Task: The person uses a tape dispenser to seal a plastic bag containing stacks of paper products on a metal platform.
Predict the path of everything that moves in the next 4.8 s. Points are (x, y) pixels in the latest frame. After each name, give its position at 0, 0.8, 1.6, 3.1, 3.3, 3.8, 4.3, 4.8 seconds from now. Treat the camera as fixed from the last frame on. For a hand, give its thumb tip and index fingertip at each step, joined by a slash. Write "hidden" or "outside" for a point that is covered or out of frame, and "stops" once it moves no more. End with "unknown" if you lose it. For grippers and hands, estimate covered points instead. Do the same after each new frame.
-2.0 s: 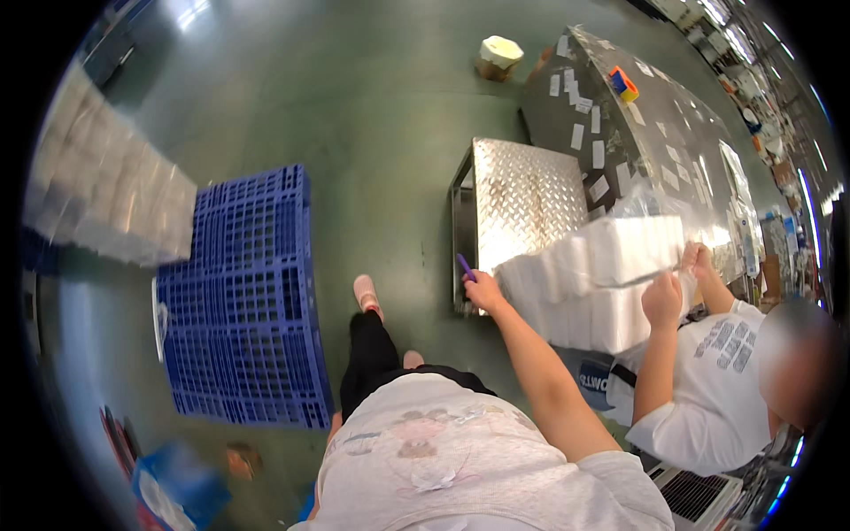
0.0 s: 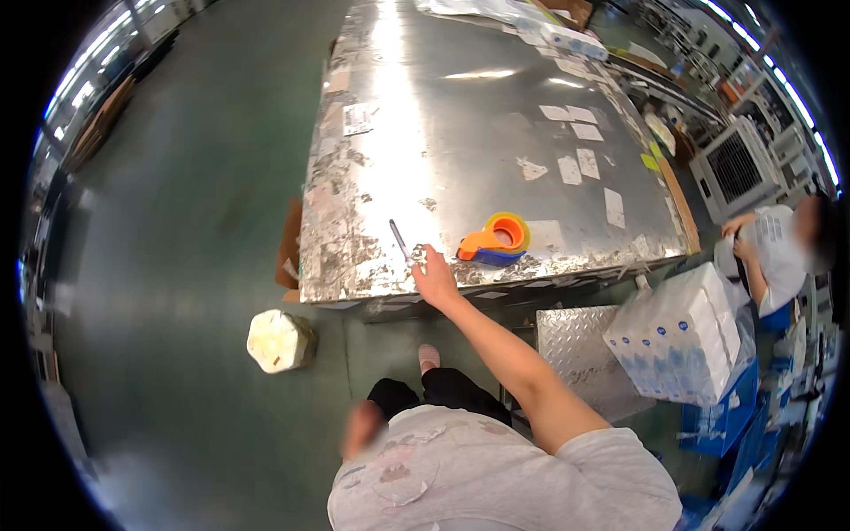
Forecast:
clear plastic bag of paper roll packs: (680, 335) (680, 335) (680, 335) (686, 325) (686, 333) (644, 331) (604, 330) (597, 353)
left hand: (375, 411)/(371, 404) (435, 354)/(436, 354) (529, 306)/(523, 305) (683, 334)/(684, 331) (662, 345)/(657, 339) (601, 322)/(592, 313) (637, 246)/(651, 231) (620, 272)/(622, 265)
right hand: (414, 269)/(424, 250) (470, 424)/(470, 424) (513, 427)/(504, 425) (441, 405)/(436, 403) (426, 404)/(421, 402) (623, 408)/(628, 416) (664, 403)/(664, 401) (634, 438)/(639, 435)

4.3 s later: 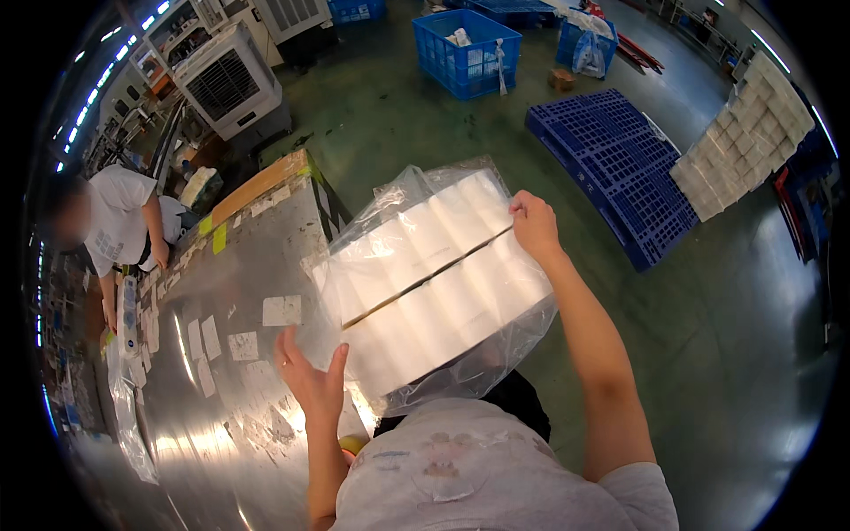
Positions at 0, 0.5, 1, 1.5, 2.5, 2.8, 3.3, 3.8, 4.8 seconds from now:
clear plastic bag of paper roll packs: (428, 281) (462, 309) (458, 306) (466, 300) (455, 293) (456, 290) (461, 291) stops
left hand: (326, 342)/(301, 332) (365, 348)/(356, 354) (306, 319)/(306, 324) (290, 321)/(290, 320) (375, 292)/(361, 298) (370, 292)/(356, 293) (463, 346)/(453, 299) (466, 345)/(456, 302) (343, 326)/(342, 314)
right hand: (519, 210)/(514, 209) (574, 261)/(573, 265) (633, 239)/(626, 246) (623, 212)/(620, 230) (523, 345)/(524, 297) (569, 275)/(568, 274) (570, 289)/(569, 284) (485, 292)/(479, 282) (481, 316)/(460, 293)

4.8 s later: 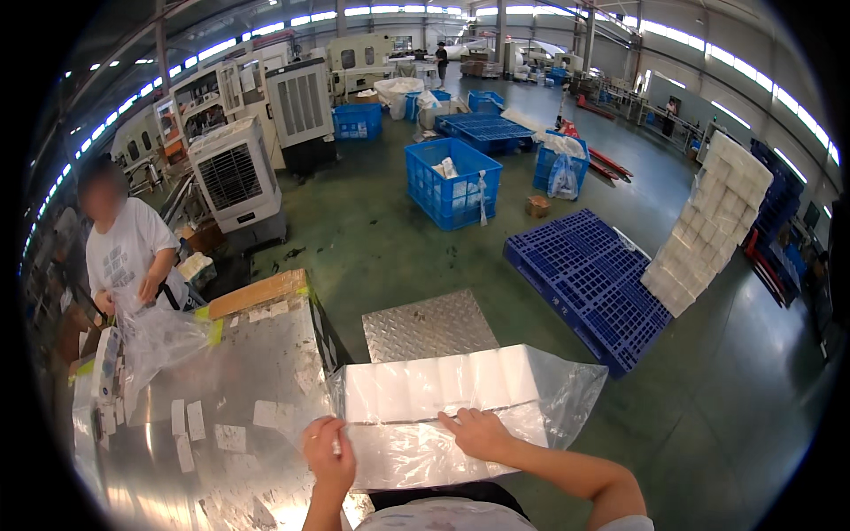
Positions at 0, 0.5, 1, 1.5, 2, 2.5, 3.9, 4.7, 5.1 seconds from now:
orange and blue tape dispenser: outside outside outside outside outside outside (444, 415) (490, 348) (485, 347)
yellow tape roll: outside outside outside outside outside outside (446, 450) (470, 386) (464, 380)
left hand: (341, 434)/(342, 425) (429, 423)/(410, 395) (383, 415)/(353, 393) (360, 409)/(362, 407) (314, 429)/(305, 417) outside (414, 409)/(408, 386) (435, 414)/(420, 382) (436, 415)/(420, 383)
right hand: (463, 433)/(444, 413) (453, 422)/(455, 401) (527, 394)/(539, 381) (545, 383)/(516, 392) (554, 372)/(563, 357) (521, 401)/(523, 373) (448, 439)/(442, 427) (476, 385)/(460, 382) (470, 383)/(458, 379)

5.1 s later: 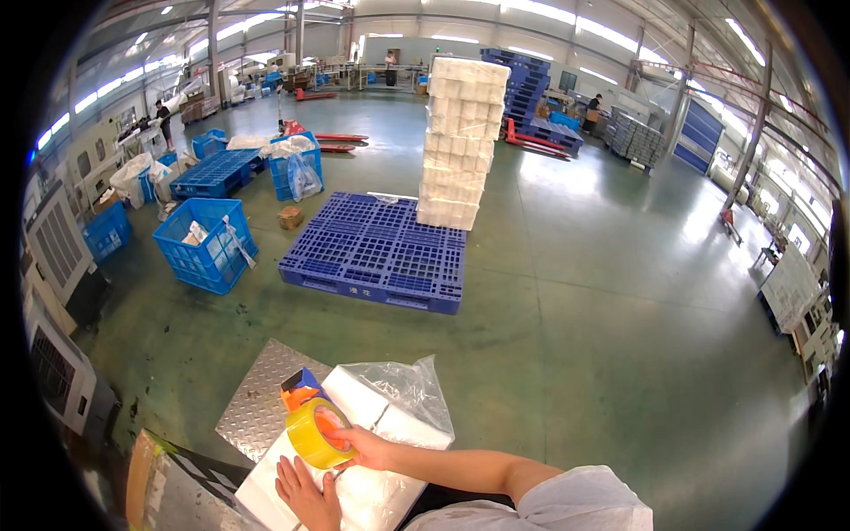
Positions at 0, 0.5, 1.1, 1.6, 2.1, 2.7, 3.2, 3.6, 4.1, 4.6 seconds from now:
orange and blue tape dispenser: (307, 396) (302, 402) (306, 402) (311, 399) (320, 393) (265, 296) (309, 386) (306, 432) (306, 467) (326, 496)
yellow tape roll: (320, 433) (323, 442) (329, 444) (341, 438) (350, 421) (263, 328) (327, 424) (327, 455) (337, 489) (340, 497)
left hand: (330, 476)/(294, 461) (326, 477)/(291, 461) (327, 480)/(295, 464) (330, 471)/(298, 457) (334, 463)/(302, 451) (329, 472)/(297, 458) (330, 476)/(299, 461) (321, 459)/(313, 446) (251, 485)/(279, 463) (263, 482)/(277, 475)
right hand: (327, 431)/(317, 433) (329, 441)/(315, 431) (334, 441)/(320, 431) (351, 433)/(333, 435) (352, 414)/(330, 414) (275, 330)/(265, 327) (343, 412)/(344, 380) (349, 442)/(336, 404) (347, 485)/(315, 435) (368, 505)/(332, 477)

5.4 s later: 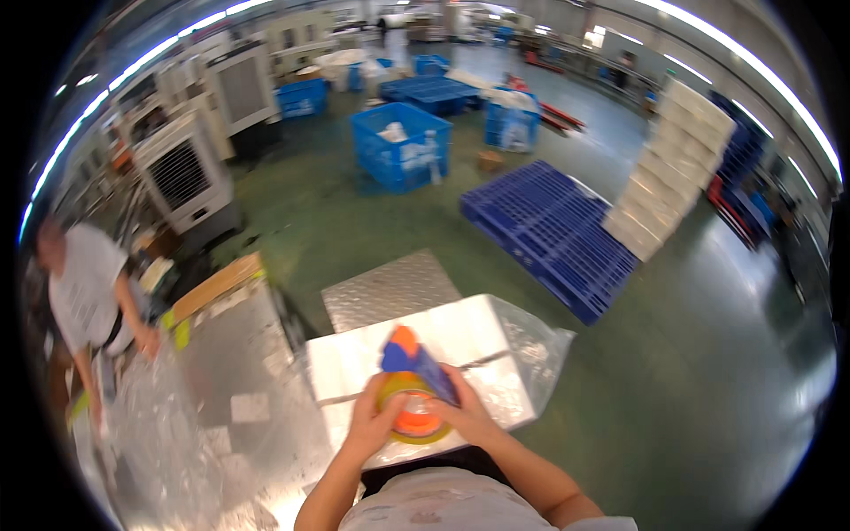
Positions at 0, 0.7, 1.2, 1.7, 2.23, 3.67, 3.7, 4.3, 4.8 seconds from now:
orange and blue tape dispenser: (414, 368) (421, 352) (411, 349) (448, 340) (451, 375) (460, 383) (459, 385) (465, 391) (475, 380)
yellow tape roll: (414, 408) (417, 397) (397, 393) (421, 381) (421, 393) (410, 391) (409, 392) (419, 398) (423, 391)
left hand: (405, 396)/(399, 374) (410, 387)/(393, 355) (391, 390)/(367, 358) (412, 410)/(396, 384) (425, 416)/(395, 388) (407, 407)/(393, 379) (406, 407)/(395, 380) (398, 399)/(414, 389) (389, 385)/(433, 395)
right hand: (425, 404)/(432, 367) (440, 381)/(439, 351) (421, 381)/(419, 352) (463, 361)/(439, 350) (463, 398)/(441, 416) (443, 385)/(438, 366) (442, 388)/(437, 368) (459, 394)/(459, 364) (466, 372)/(474, 347)

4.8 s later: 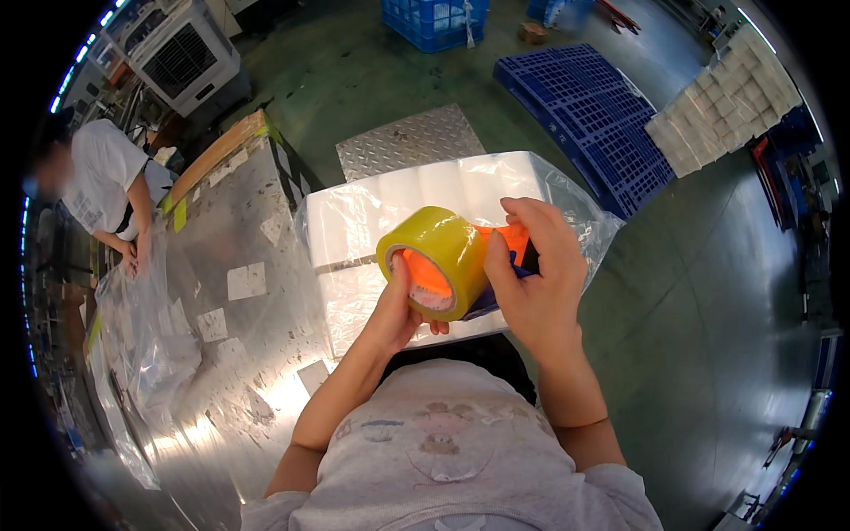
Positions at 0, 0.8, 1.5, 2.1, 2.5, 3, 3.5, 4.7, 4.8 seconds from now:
yellow tape roll: (433, 263) (412, 263) (416, 295) (349, 263) (375, 288) (368, 284) (380, 287) stops
left hand: (391, 252)/(446, 268) (405, 274)/(398, 236) (409, 289)/(401, 252) (334, 267)/(326, 227) (371, 285)/(351, 244) (341, 279)/(320, 230) (356, 290)/(339, 248) (344, 292)/(338, 244) (346, 294)/(340, 246)
right hand: (494, 242)/(509, 207) (443, 262)/(457, 243) (430, 256)/(438, 247) (491, 219)/(499, 209) (387, 282)/(384, 258) (396, 276)/(378, 265) (427, 272)/(408, 263) (425, 276)/(417, 272) (422, 275)/(420, 273)

